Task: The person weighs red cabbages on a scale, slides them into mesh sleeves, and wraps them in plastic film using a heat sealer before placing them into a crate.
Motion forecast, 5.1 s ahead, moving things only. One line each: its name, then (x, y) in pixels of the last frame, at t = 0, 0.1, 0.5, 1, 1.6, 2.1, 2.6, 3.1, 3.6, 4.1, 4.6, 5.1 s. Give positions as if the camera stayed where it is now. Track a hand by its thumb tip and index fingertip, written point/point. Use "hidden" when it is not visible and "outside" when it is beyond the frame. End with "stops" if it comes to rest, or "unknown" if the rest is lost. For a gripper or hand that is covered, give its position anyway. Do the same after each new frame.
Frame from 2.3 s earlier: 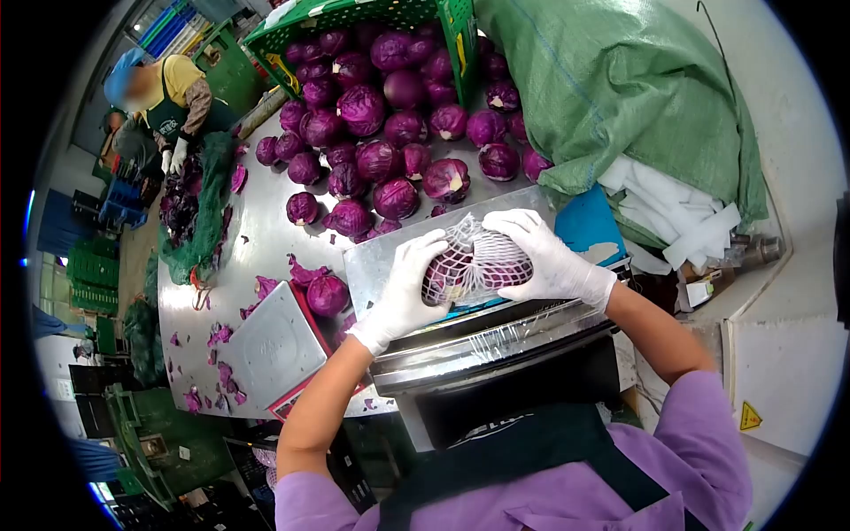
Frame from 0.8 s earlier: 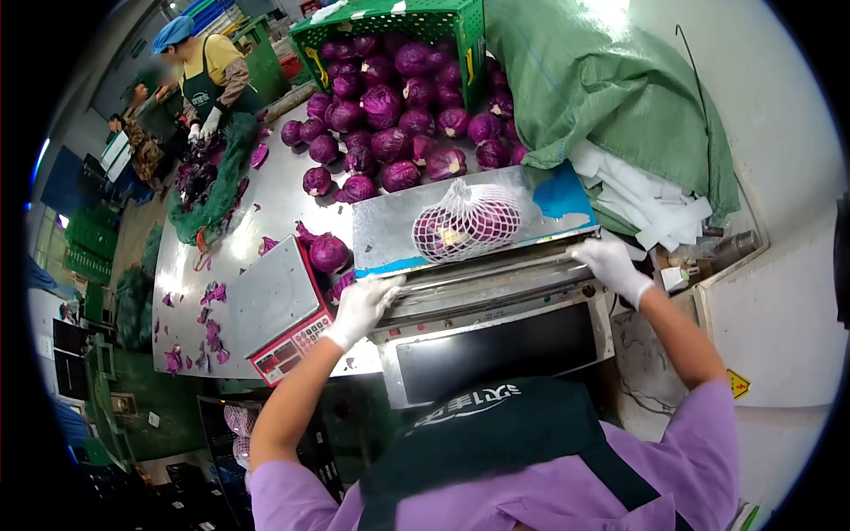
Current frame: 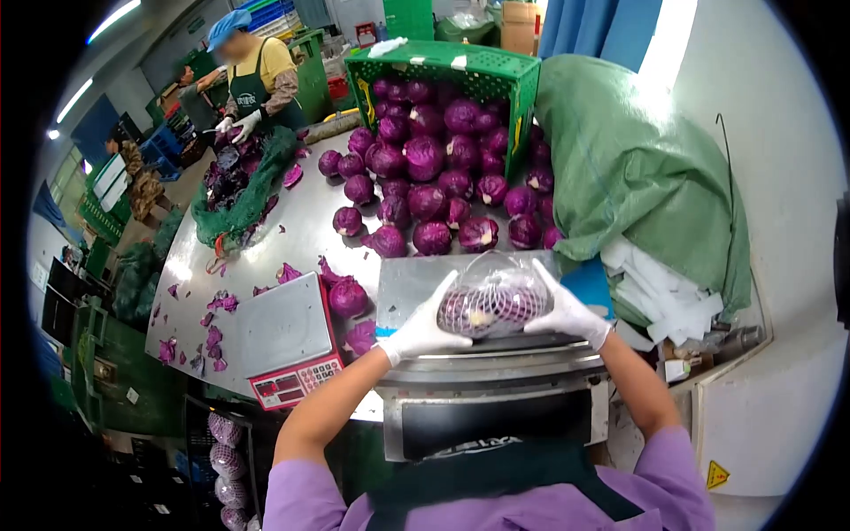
pair of red cabbages in white mesh: (494, 303) (497, 309) (485, 434) (482, 431) (438, 447) (424, 477) (336, 503) (227, 502) (260, 524) hidden hidden hidden
red cabbage: (388, 242) (388, 242) (388, 242) (388, 242) (388, 242) (388, 242) (388, 242) (388, 242) (388, 242) (388, 242) (390, 238) (290, 268)
red cabbage: (428, 203) (428, 203) (428, 203) (428, 203) (428, 203) (428, 203) (428, 203) (428, 203) (428, 203) (428, 203) (429, 202) (355, 235)
clear plastic film: (494, 292) (497, 305) (488, 426) (488, 426) (445, 444) (427, 475) (342, 500) (231, 502) (263, 525) hidden hidden hidden
left hand: (469, 343)/(454, 272) (468, 340)/(453, 283) (448, 396)/(457, 424) (424, 465)/(421, 462) (348, 429)/(349, 442) (397, 421)/(402, 422) (339, 480)/(362, 476) (239, 504)/(220, 499) (260, 508)/(262, 509) (297, 285)/(291, 269) (404, 244)/(376, 226) (276, 265)/(288, 253)
right hand: (526, 327)/(535, 262) (532, 327)/(534, 272) (528, 404)/(523, 444) (565, 444)/(568, 438) (540, 409)/(539, 416) (419, 460)/(423, 455) (314, 493)/(302, 485) (290, 455)/(293, 457) (320, 443)/(324, 443) (401, 392)/(402, 386) (429, 217)/(451, 179) (350, 247)/(350, 215)

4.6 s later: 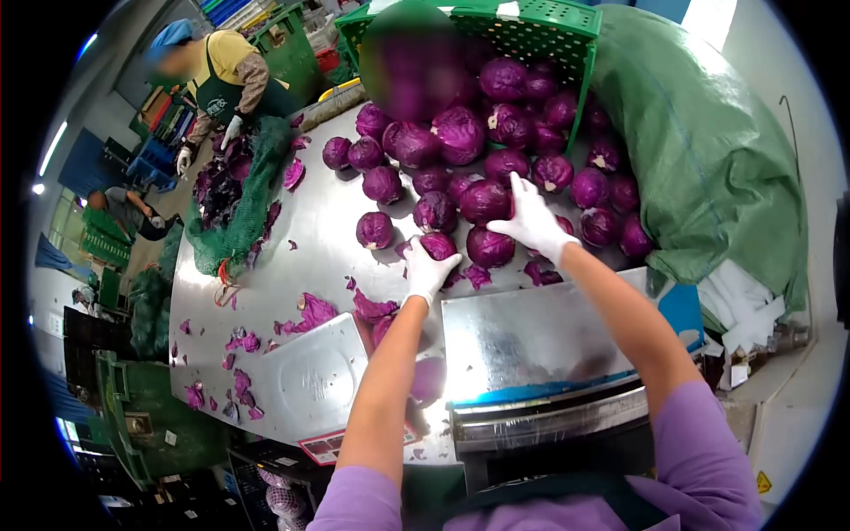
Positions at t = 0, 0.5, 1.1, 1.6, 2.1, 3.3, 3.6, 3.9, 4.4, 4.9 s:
red cabbage: (436, 250) (319, 332) (291, 398) (294, 394) (303, 404) stops
red cabbage: (486, 202) (399, 276) (325, 387) (330, 381) stops
white foam mesh sleeve: hidden hidden hidden hidden (639, 287) outside (450, 518) outside (365, 525) (358, 441)
left hand: (457, 258)/(415, 236) (301, 340)/(310, 310) (291, 405)/(261, 386) (302, 397)/(277, 384) (276, 421)/(264, 411) (397, 509)/(417, 476) (370, 494)/(397, 480) (360, 515)/(390, 501) (271, 518)/(275, 518) (310, 450)/(313, 454)
right hand: (494, 228)/(516, 173) (403, 304)/(389, 250) (343, 415)/(305, 349) (347, 407)/(334, 344) (613, 324)/(624, 306) (431, 500)/(426, 497) (431, 478)/(426, 487) (423, 513)/(429, 512) (423, 530)/(426, 524) (373, 402)/(382, 410)

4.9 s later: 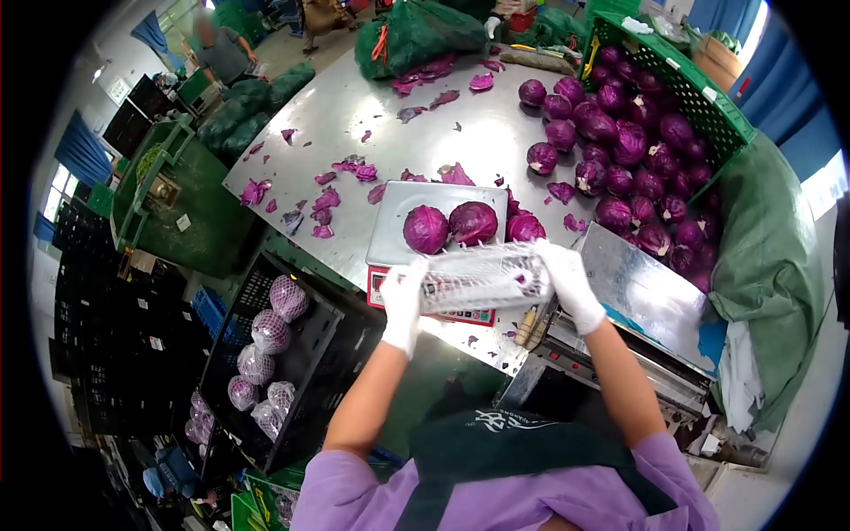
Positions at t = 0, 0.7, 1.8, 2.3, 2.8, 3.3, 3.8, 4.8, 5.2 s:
red cabbage: (425, 230) (473, 233) (657, 312) (657, 308) (657, 308) (657, 308) (661, 314) (598, 408) (545, 410)
red cabbage: (473, 224) (541, 243) (680, 331) (682, 330) (682, 330) (682, 330) (691, 335) (630, 421) (585, 424)
white foam mesh sleeve: (481, 277) (508, 236) (669, 322) (670, 319) (670, 319) (670, 319) (676, 326) (615, 415) (567, 417)
clear plastic film: hidden hidden hidden hidden (647, 365) (713, 305) (683, 327) (624, 417) (577, 420)
left hand: (423, 264)/(418, 271) (459, 204)/(482, 206) (660, 296)/(644, 284) (606, 312)/(632, 277) (597, 332)/(609, 322) (672, 266)/(671, 261) (668, 328)/(665, 295) (567, 384)/(564, 391) (498, 364)/(498, 369)
right hand: (543, 241)/(534, 256) (538, 194)/(521, 202) (699, 339)/(695, 316) (703, 388)/(715, 363) (693, 390)/(690, 380) (751, 340)/(750, 323) (702, 346)/(703, 328) (670, 428)/(665, 431) (648, 424)/(641, 428)

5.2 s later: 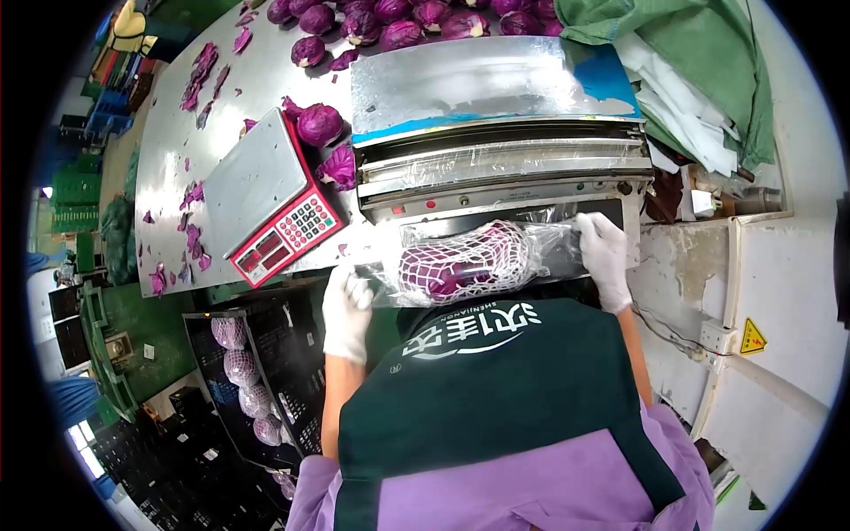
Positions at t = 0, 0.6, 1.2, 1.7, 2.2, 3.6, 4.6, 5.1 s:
red cabbage: (432, 272) (392, 328) (300, 394) (267, 397) (282, 412) hidden hidden hidden
red cabbage: (497, 259) (480, 319) (308, 346) (247, 384) (271, 387) hidden hidden (269, 385)
white foam mesh sleeve: (465, 264) (435, 324) (305, 372) (257, 390) (278, 399) hidden hidden (272, 389)
red cabbage: (308, 52) (308, 52) (308, 52) (308, 52) (308, 52) (260, 73) (231, 190) (231, 192)
red cabbage: (361, 27) hidden hidden hidden hidden (330, 35) (250, 152) (250, 152)
clear plastic film: (471, 262) (431, 327) (301, 376) (259, 389) (280, 399) hidden hidden hidden
left hand: (345, 260)/(349, 264) (400, 257)/(405, 252) (294, 331)/(323, 319) (256, 384)/(239, 390) (273, 378)/(254, 383) (266, 69)/(248, 61) (216, 188)/(196, 213) (230, 205)/(204, 225)
right hand: (580, 216)/(576, 226) (395, 319)/(392, 298) (247, 383)/(252, 383) (259, 310)/(270, 318) (287, 278)/(299, 284) (323, 46)/(325, 16) (568, 35)/(571, 31) (677, 58)/(673, 53)

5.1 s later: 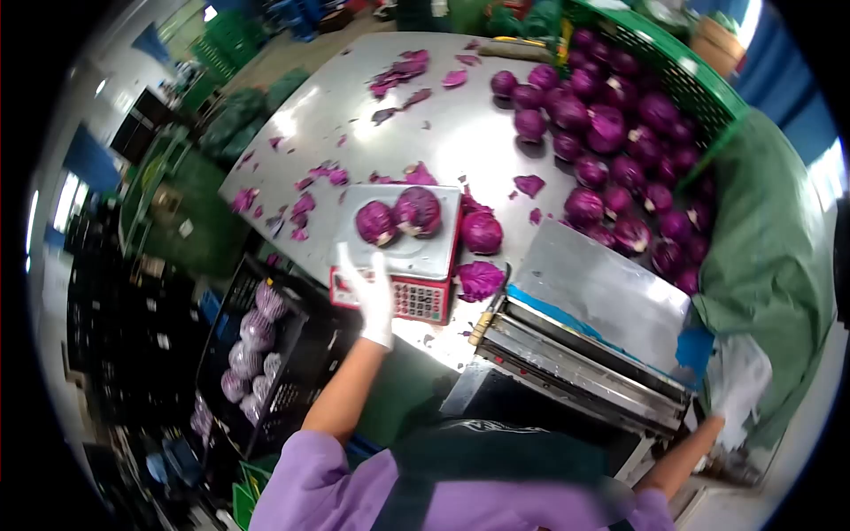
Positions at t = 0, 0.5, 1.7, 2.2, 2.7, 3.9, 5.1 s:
red cabbage: (376, 223) (376, 223) (376, 223) (376, 223) (376, 223) (386, 226) (613, 316)
red cabbage: (417, 211) (417, 211) (417, 211) (417, 211) (417, 211) (439, 213) (655, 341)
white foam mesh sleeve: hidden (540, 397) (341, 235) (426, 382) (433, 317) (415, 221) (635, 329)
left hand: (381, 254)/(345, 244) (513, 295)/(539, 269) (352, 276)/(374, 277) (396, 320)/(419, 335) (352, 317)/(373, 324) (362, 202)/(387, 198) (627, 251)/(631, 247)
right hand: (752, 357)/(753, 350) (528, 330)/(529, 302) (429, 335)/(424, 345) (441, 291)/(430, 288) (466, 276)/(455, 274) (451, 176)/(439, 189) (702, 317)/(695, 281)

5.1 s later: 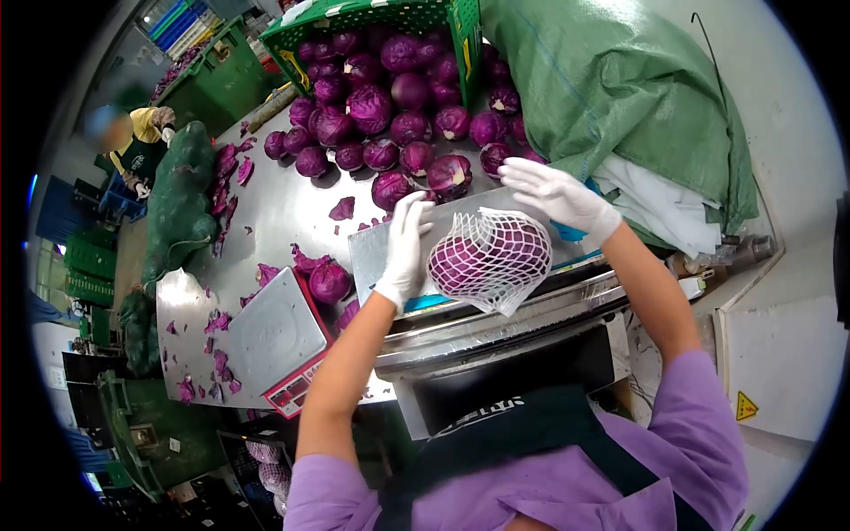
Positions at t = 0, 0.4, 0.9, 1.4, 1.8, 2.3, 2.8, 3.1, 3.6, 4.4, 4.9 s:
red cabbage: (460, 265) (460, 265) (460, 265) (457, 259) (468, 323) (476, 399) (449, 403) (431, 417) (418, 473) (298, 473) (318, 496)
red cabbage: (515, 252) (515, 252) (515, 252) (516, 241) (531, 308) (528, 385) (506, 393) (484, 402) (459, 459) (268, 469) (303, 475)
white foam mesh sleeve: (489, 258) (489, 258) (489, 258) (487, 248) (500, 314) (502, 392) (479, 397) (459, 409) (439, 466) (282, 470) (310, 484)
clear plastic film: hidden hidden (514, 344) (486, 241) (500, 318) (509, 387) (486, 398) (463, 409) (429, 475) (279, 473) (307, 484)
left hand: (417, 207)/(423, 198) (379, 345)/(404, 327) (390, 376)/(399, 362) (460, 301)/(436, 220) (450, 321)/(455, 309) (447, 401)/(461, 406) (384, 411)/(391, 417) (378, 400)/(384, 405) (418, 465)/(426, 422) (279, 470)/(259, 475) (313, 474)/(288, 478)
right hand: (539, 194)/(511, 167) (618, 286)/(589, 275) (639, 309)/(627, 303) (532, 281)/(527, 196) (554, 296)/(540, 285) (569, 380)/(560, 391) (579, 351)/(572, 360) (527, 362)/(528, 362) (411, 468)/(404, 458) (318, 450)/(321, 452) (332, 433)/(337, 433)

